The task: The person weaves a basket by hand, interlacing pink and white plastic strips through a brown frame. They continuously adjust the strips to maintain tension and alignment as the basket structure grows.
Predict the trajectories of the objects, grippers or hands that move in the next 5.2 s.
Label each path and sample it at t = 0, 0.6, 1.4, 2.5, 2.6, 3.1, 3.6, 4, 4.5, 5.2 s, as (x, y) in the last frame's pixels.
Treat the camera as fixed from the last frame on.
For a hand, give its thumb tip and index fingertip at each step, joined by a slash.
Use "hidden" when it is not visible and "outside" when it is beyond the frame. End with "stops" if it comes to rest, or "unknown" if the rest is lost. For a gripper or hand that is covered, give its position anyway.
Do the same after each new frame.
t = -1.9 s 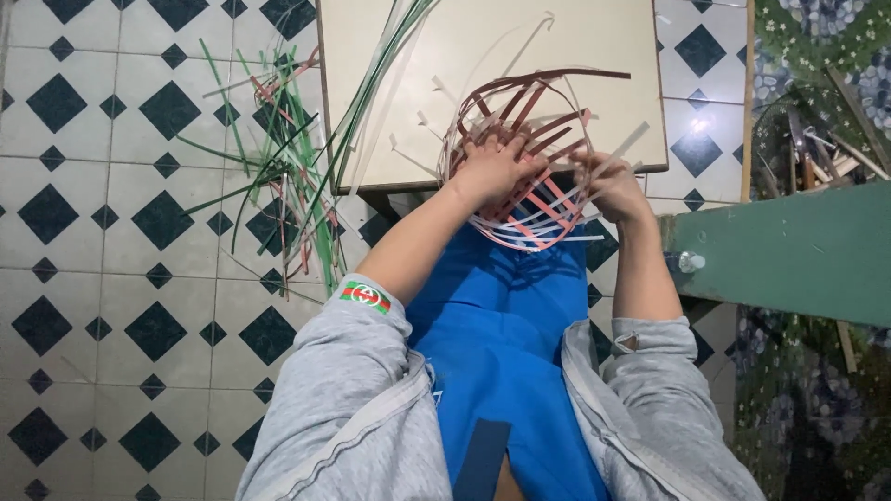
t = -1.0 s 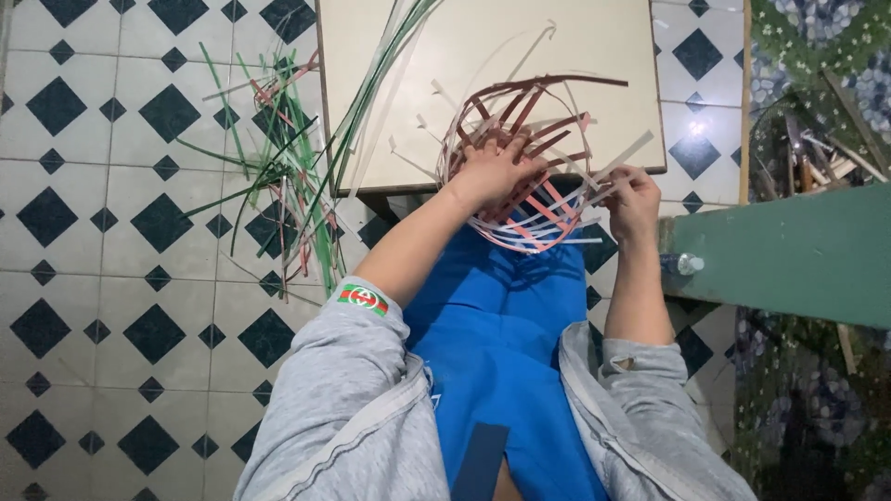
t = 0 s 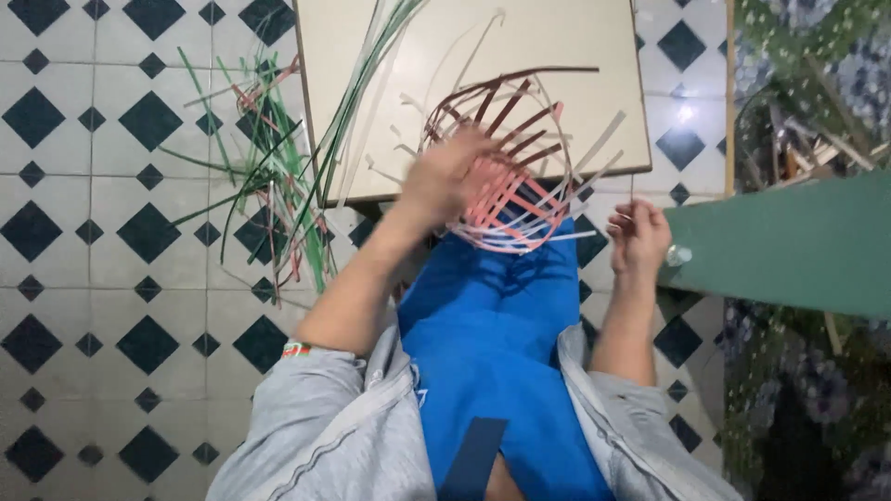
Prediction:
pink, white and brown woven basket: (498, 164) (494, 144) (491, 151) (500, 151) (498, 153) (499, 152) (499, 153) (503, 158) (501, 157) (506, 163)
left hand: (493, 171)/(500, 145) (438, 176)/(413, 133) (410, 140)/(407, 124) (510, 176)/(507, 167) (508, 181)/(506, 169) (511, 157)/(498, 150) (489, 162)/(485, 147) (502, 161)/(488, 144) (490, 173)/(486, 139) (501, 169)/(486, 134)
right hand: (639, 200)/(638, 203) (554, 203)/(559, 186) (607, 204)/(607, 198) (527, 149)/(535, 126) (525, 152)/(537, 141) (516, 174)/(521, 162) (524, 161)/(517, 144) (536, 157)/(528, 146) (487, 136)/(487, 112) (489, 122)/(500, 121)

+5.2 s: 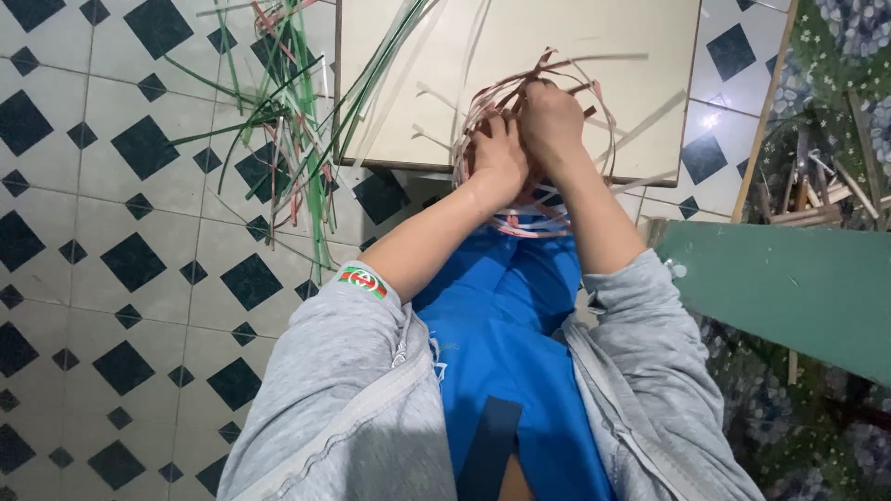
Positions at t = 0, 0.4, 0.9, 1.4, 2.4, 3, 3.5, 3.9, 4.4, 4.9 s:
pink, white and brown woven basket: (530, 152) (531, 151) (529, 154) (530, 149) (529, 132) stops
left hand: (525, 158)/(517, 117) (500, 158)/(519, 129) (516, 153)/(521, 122) (511, 148)/(520, 112) (524, 166)/(521, 117) (512, 132)/(515, 118) (517, 139)/(521, 108) (514, 148)/(521, 120) (522, 158)/(529, 122) (515, 141)/(521, 125)
right hand: (523, 106)/(535, 107) (531, 101)/(534, 98) (526, 99)/(532, 111) (526, 107)/(526, 111) (529, 94)/(531, 93) (531, 95)/(533, 91) (524, 102)/(519, 62) (533, 108)/(527, 79) (578, 60)/(574, 59) (568, 79)/(555, 42)

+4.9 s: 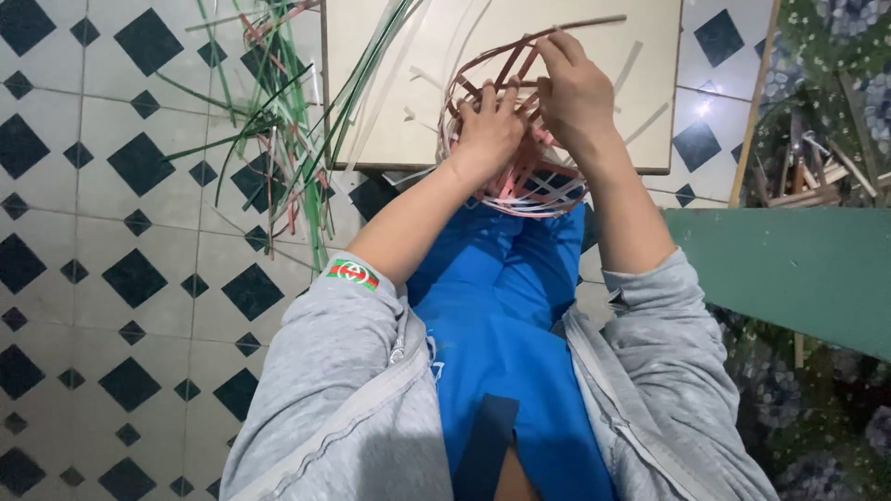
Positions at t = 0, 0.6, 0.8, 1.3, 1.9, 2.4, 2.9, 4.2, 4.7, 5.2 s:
left hand: (506, 141)/(510, 124) (500, 140)/(512, 116) (508, 142)/(516, 115) (497, 181)/(514, 121) (509, 144)/(520, 108) (506, 137)/(524, 111) (512, 138)/(524, 113) (523, 140)/(534, 105) (521, 139)/(537, 107) (527, 141)/(531, 122)
right hand: (554, 76)/(539, 41) (523, 89)/(533, 43) (533, 86)/(540, 54) (534, 61)/(544, 66) (542, 91)/(534, 89) (535, 96)/(542, 76) (560, 137)/(573, 108) (555, 153)/(553, 157) (706, 112)/(716, 89) (606, 99)/(600, 80)

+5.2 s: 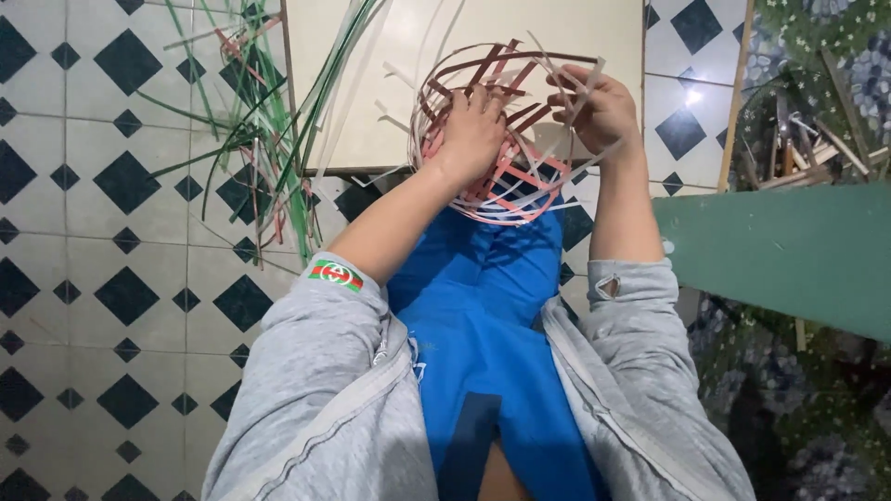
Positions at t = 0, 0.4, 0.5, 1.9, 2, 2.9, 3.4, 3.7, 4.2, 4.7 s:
left hand: (497, 136)/(501, 117) (492, 137)/(499, 116) (491, 140)/(497, 118) (494, 137)/(502, 115) (493, 136)/(498, 119) (490, 148)/(501, 114) (496, 136)/(502, 111) (490, 145)/(503, 110) (489, 142)/(508, 105) (512, 116)/(533, 106)
right hand: (569, 89)/(561, 70) (607, 55)/(571, 75) (599, 56)/(576, 68) (610, 70)/(577, 61) (598, 77)/(582, 59) (564, 112)/(580, 86) (553, 102)/(545, 110) (567, 98)/(567, 83) (548, 105)/(538, 110) (554, 89)/(552, 99)

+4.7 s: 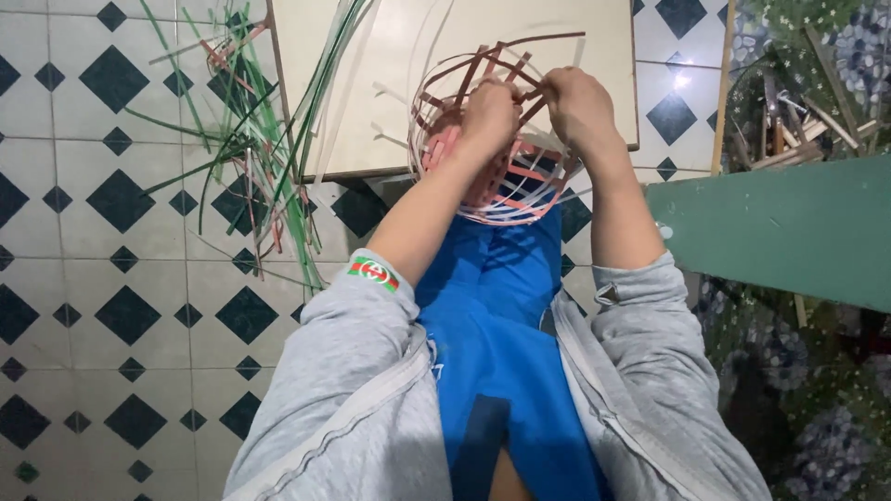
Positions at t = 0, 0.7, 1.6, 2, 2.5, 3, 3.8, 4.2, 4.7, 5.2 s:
left hand: (505, 112)/(524, 102) (524, 105)/(523, 111) (531, 98)/(536, 100) (528, 103)/(528, 99) (522, 103)/(523, 98) (526, 107)/(526, 109) (519, 102)/(521, 94) stops
right hand: (544, 84)/(543, 93) (543, 92)/(540, 107) (560, 80)/(550, 96) (554, 71)/(549, 93) (545, 83)/(547, 85) (533, 97)/(532, 106) (546, 78)/(543, 91) (553, 69)/(552, 76) (536, 82)/(536, 94) (538, 90)/(545, 97)

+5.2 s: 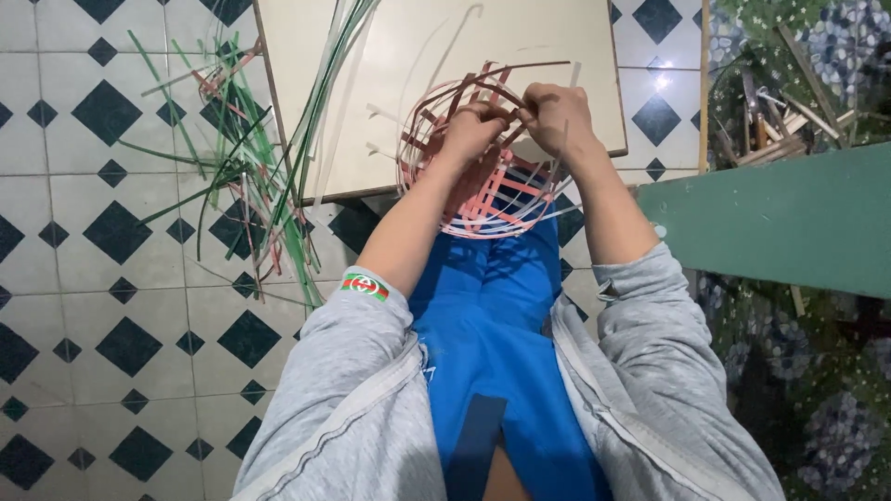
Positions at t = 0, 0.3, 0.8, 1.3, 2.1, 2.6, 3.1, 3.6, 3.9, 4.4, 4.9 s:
right hand: (523, 109)/(531, 115) (519, 113)/(527, 121) (512, 120)/(535, 68) (514, 111)/(518, 116) (509, 121)/(524, 92) (512, 106)/(516, 109) (514, 113)/(516, 112) (517, 117)/(526, 73) (523, 110)/(524, 108) (519, 109)/(520, 113) (521, 112)/(539, 75)

